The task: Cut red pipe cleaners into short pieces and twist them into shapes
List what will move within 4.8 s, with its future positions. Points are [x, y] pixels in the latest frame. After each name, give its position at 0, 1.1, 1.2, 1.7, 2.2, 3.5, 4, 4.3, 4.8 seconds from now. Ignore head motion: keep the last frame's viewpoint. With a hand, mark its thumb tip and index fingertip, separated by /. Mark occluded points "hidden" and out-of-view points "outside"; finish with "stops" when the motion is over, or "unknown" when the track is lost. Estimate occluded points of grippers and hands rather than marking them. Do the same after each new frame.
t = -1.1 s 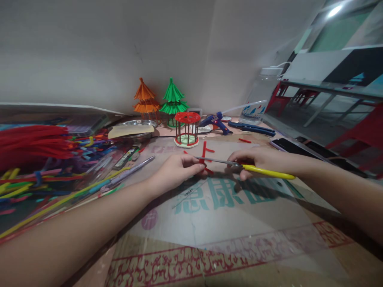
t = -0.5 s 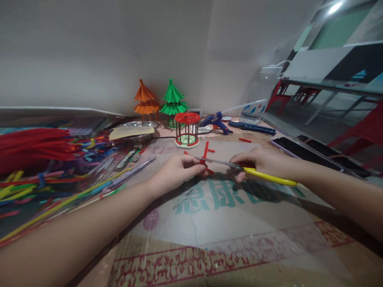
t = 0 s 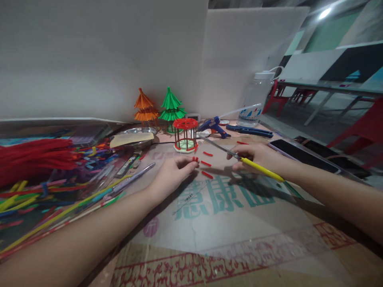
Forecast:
scissors with red and yellow handles: [243, 159] [221, 189] stops
bunch of short red pipe cleaner pieces: [195, 159] [189, 154] [189, 154] [191, 156] [195, 157] stops
left hand: [198, 163]/[199, 168] [194, 156]/[195, 160] [194, 157]/[194, 157] [196, 158]/[197, 163] [199, 160]/[201, 167] [198, 161]/[197, 169] stops
right hand: [231, 168]/[229, 161] [224, 156]/[215, 157] [219, 147]/[207, 147] [208, 143]/[207, 144] [194, 157]/[198, 158] [195, 170]/[188, 156] [196, 170]/[190, 153] [196, 170]/[189, 158] [196, 171]/[188, 157]

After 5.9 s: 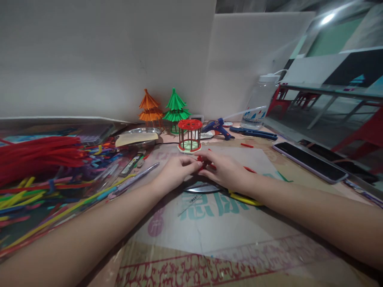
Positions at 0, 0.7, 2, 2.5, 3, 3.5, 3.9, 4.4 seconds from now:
bunch of short red pipe cleaner pieces: [199, 159] [196, 156] [192, 152] [197, 156] [195, 153] [199, 159] [201, 161] [199, 157]
left hand: [203, 163]/[201, 172] [202, 157]/[199, 165] [200, 155]/[196, 162] [204, 159]/[200, 165] [199, 156]/[197, 162] [205, 163]/[202, 170] [206, 166]/[202, 174] [205, 162]/[202, 169]
right hand: [200, 171]/[194, 158] [206, 171]/[208, 171] [208, 151]/[209, 156] [207, 155]/[201, 148] [211, 152]/[205, 150] [201, 174]/[193, 154] [199, 173]/[191, 157] [200, 174]/[197, 147]

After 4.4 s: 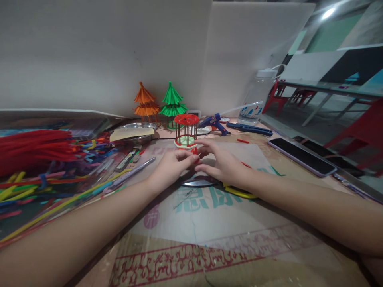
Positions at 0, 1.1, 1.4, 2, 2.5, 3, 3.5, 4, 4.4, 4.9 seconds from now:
scissors with red and yellow handles: [224, 187] [224, 187] [224, 187] [224, 187] [224, 180] [223, 178] [231, 171] [239, 163] stops
bunch of short red pipe cleaner pieces: [195, 152] [197, 154] [198, 156] [195, 152] [196, 153] [195, 152] [200, 157] stops
left hand: [200, 157]/[198, 164] [202, 159]/[199, 167] [202, 159]/[199, 168] [203, 156]/[197, 163] [203, 157]/[196, 163] [201, 155]/[194, 161] [203, 162]/[199, 167] stops
right hand: [196, 168]/[194, 142] [197, 166]/[191, 146] [196, 167]/[190, 152] [216, 163]/[207, 150] [241, 186]/[219, 172] [239, 175]/[217, 175] unknown

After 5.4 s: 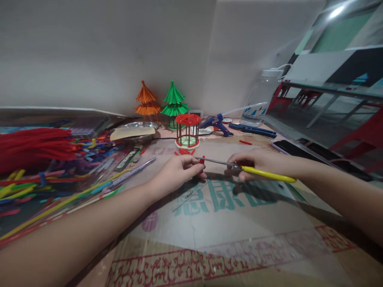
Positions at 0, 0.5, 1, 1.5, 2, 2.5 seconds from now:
right hand: [236, 182]/[231, 174] [238, 181]/[230, 173] [240, 182]/[230, 174] [238, 182]/[229, 173] [235, 183]/[233, 177] [228, 182]/[235, 182]

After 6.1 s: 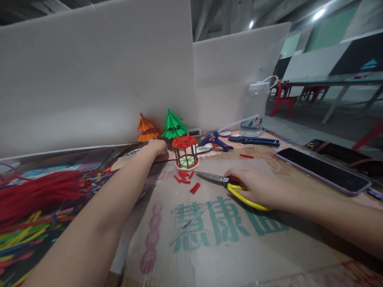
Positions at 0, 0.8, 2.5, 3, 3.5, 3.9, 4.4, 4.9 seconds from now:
bunch of long red pipe cleaners: hidden hidden [42, 189] [41, 173] [127, 214] [133, 212] [130, 202] [130, 202]
left hand: [170, 150]/[169, 146] [204, 175]/[222, 147] [48, 178]/[62, 170] [100, 140]/[113, 137] [162, 190]/[167, 184] [159, 187]/[159, 193] [192, 208]/[198, 204] [199, 214]/[201, 210]

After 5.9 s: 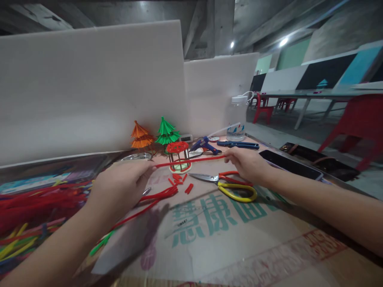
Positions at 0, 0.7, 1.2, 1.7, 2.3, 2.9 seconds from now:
long red pipe cleaner: [190, 161] [204, 152] [191, 136] [181, 146] [194, 158] [195, 158]
short red pipe cleaner piece: [232, 158] [232, 158] [231, 156] [210, 172] [197, 186] [198, 193]
left hand: [152, 170]/[153, 174] [158, 176]/[158, 182] [189, 188]/[188, 192] [203, 183]/[200, 189] [202, 190]/[203, 194] [203, 190]/[203, 195]
right hand: [230, 159]/[225, 161] [246, 133]/[244, 134] [231, 157]/[231, 158] [210, 174]/[211, 172] [198, 188]/[201, 186] [198, 186]/[202, 186]

